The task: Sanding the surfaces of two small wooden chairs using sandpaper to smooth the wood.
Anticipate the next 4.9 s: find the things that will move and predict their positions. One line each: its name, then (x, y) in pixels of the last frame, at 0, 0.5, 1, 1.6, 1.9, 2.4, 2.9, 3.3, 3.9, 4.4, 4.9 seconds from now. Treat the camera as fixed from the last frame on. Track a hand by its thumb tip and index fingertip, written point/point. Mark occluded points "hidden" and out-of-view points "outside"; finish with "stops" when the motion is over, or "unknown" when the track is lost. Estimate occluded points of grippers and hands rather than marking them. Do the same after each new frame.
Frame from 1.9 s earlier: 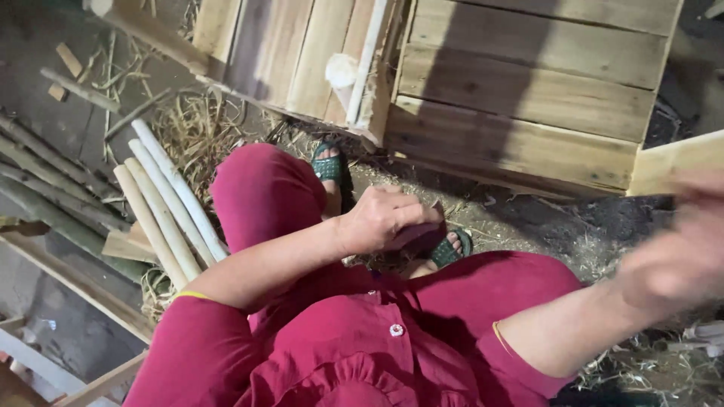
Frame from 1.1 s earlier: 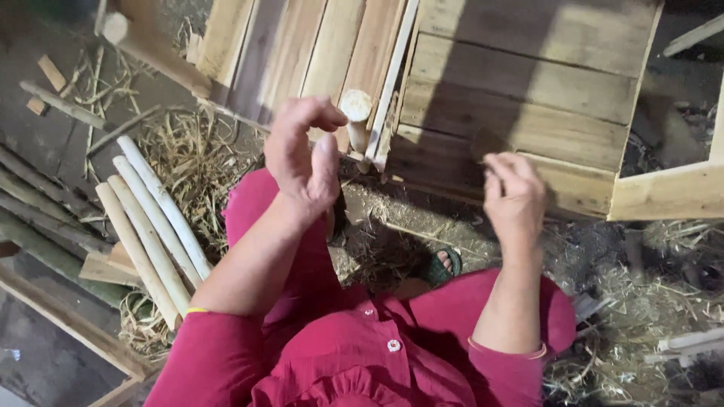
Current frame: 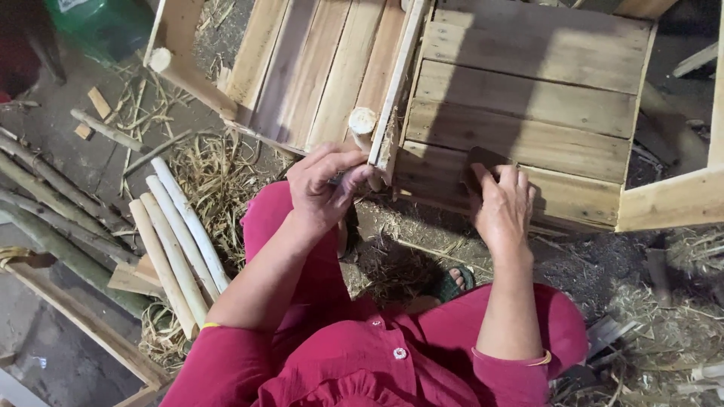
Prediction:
left hand: (366, 168)/(367, 157) (362, 161)/(367, 162) (372, 167)/(370, 161) (372, 164)/(371, 160) (367, 167)/(366, 163) (364, 153)/(365, 162) (370, 167)/(373, 160) (372, 166)/(369, 162) (362, 157)/(363, 158) (372, 167)/(371, 164) (368, 170)/(368, 169)

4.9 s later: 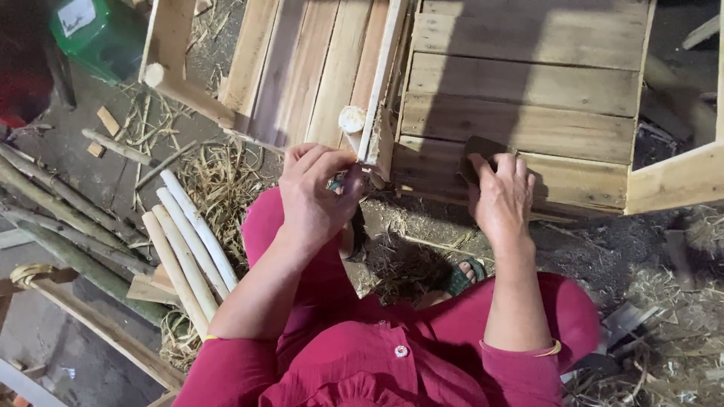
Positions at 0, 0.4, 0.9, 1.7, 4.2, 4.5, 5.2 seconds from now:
brown sandpaper piece: (478, 155) (480, 153) (479, 153) (483, 151) (657, 1) (553, 11) outside
left hand: (357, 166)/(356, 165) (349, 166)/(353, 164) (418, 118)/(416, 108) (430, 161)/(438, 142) unknown
right hand: (483, 184)/(476, 162) (484, 184)/(475, 159) (472, 171)/(470, 151) (482, 168)/(473, 157) (637, 19)/(645, 16) (549, 38)/(549, 42) (439, 21)/(435, 5)

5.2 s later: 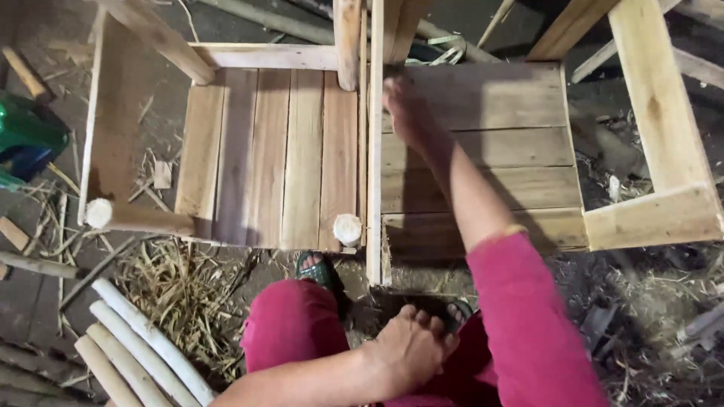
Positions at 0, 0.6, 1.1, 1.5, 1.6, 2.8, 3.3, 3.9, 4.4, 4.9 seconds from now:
brown sandpaper piece: (395, 77) (480, 184) (443, 280) (456, 278) (461, 278) hidden hidden (472, 228) (422, 135) (507, 63)
left hand: (441, 368)/(450, 336) outside/(455, 379) (450, 396)/(450, 384) (496, 335)/(486, 319) (458, 265)/(450, 227) (398, 259)/(359, 207) (392, 260)/(357, 207) (477, 241)/(484, 227) (432, 169)/(441, 147) (498, 105)/(517, 75)
right hand: (389, 106)/(383, 92) (492, 212)/(478, 203) (448, 286)/(435, 279) (475, 279)/(461, 265) (493, 291)/(479, 286) unknown

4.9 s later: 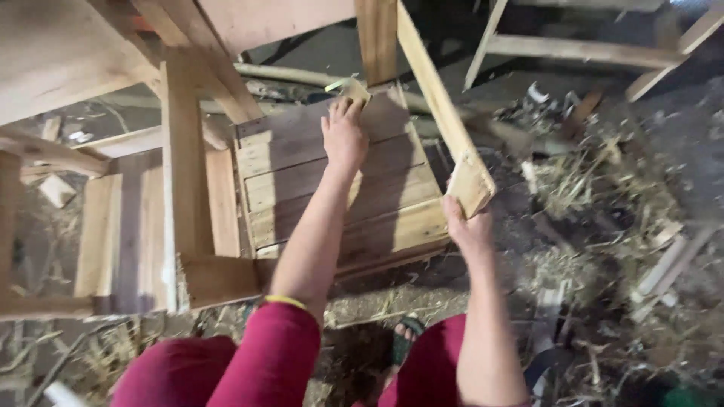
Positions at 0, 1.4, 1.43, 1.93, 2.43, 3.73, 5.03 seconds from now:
brown sandpaper piece: (353, 94) (403, 267) (408, 260) (347, 263) (296, 265) (312, 225) (312, 225)
left hand: (359, 131)/(363, 102) (402, 289)/(410, 278) (399, 271)/(405, 258) (432, 251)/(433, 226) (313, 288)/(306, 264) (360, 245)/(381, 228) (379, 263)/(377, 255)
right hand: (444, 205)/(453, 193) (450, 209)/(454, 203) (448, 206)/(455, 201) (444, 207)/(452, 205) (449, 206)/(469, 205) (449, 211)/(453, 213) (450, 214)/(459, 218)

